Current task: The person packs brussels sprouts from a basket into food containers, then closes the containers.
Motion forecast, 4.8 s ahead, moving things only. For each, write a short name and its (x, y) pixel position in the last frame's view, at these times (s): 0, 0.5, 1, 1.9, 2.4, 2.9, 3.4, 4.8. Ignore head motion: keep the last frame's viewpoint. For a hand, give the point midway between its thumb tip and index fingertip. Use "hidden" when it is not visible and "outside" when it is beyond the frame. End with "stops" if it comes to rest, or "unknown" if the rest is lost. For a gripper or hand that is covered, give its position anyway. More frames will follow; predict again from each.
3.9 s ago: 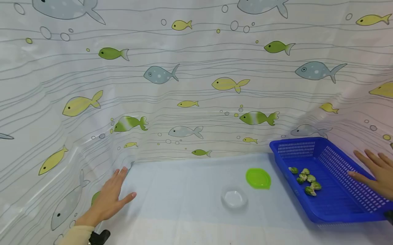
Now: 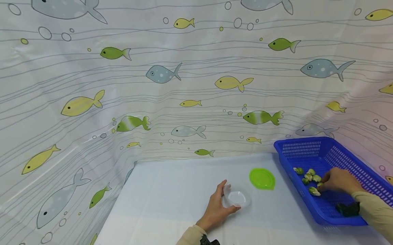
brussels sprout: (320, 185) (320, 185) (322, 181) (308, 163) (290, 161) (275, 163) (265, 167) (243, 182)
right hand: (319, 189) (318, 190) (320, 183) (307, 165) (290, 162) (273, 166) (262, 170) (241, 184)

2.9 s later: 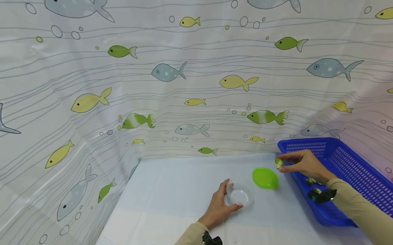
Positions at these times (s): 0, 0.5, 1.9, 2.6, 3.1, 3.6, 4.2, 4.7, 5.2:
brussels sprout: (279, 163) (268, 167) (247, 181) (241, 185) (238, 187) (235, 189) (234, 192) stops
right hand: (276, 166) (266, 169) (244, 183) (238, 187) (234, 189) (232, 192) (231, 194) stops

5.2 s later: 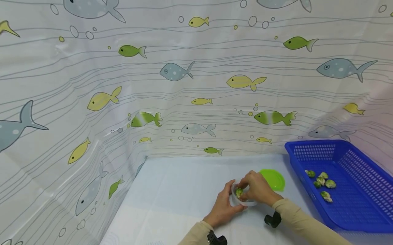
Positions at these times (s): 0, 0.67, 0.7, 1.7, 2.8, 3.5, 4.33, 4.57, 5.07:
right hand: (236, 195) (242, 186) (242, 185) (290, 167) (328, 179) (332, 187) (327, 186) stops

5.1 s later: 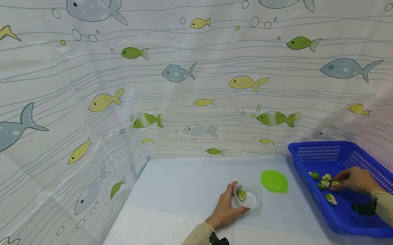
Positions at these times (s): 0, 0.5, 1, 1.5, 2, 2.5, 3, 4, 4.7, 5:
brussels sprout: (335, 184) (335, 183) (334, 172) (314, 167) (299, 166) (288, 168) (275, 171) (253, 185) (249, 193) (249, 193)
right hand: (332, 188) (333, 186) (334, 172) (312, 167) (297, 168) (284, 170) (271, 173) (248, 187) (245, 195) (243, 195)

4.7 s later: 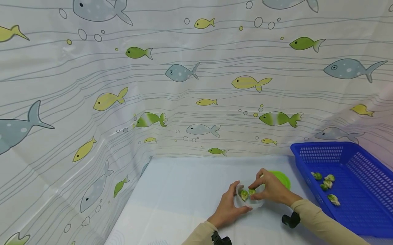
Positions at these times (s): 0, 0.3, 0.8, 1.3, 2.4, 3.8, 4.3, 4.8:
right hand: (247, 194) (246, 195) (246, 196) (247, 198) (250, 187) (322, 173) (329, 177) (329, 178)

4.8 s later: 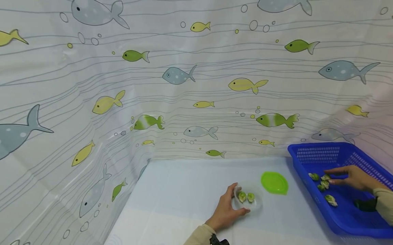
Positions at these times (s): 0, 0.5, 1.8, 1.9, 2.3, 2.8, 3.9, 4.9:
brussels sprout: (326, 178) (326, 176) (327, 175) (327, 175) (327, 172) (326, 170) (319, 162) (293, 165)
right hand: (326, 179) (328, 178) (327, 177) (327, 177) (327, 174) (325, 171) (318, 162) (292, 165)

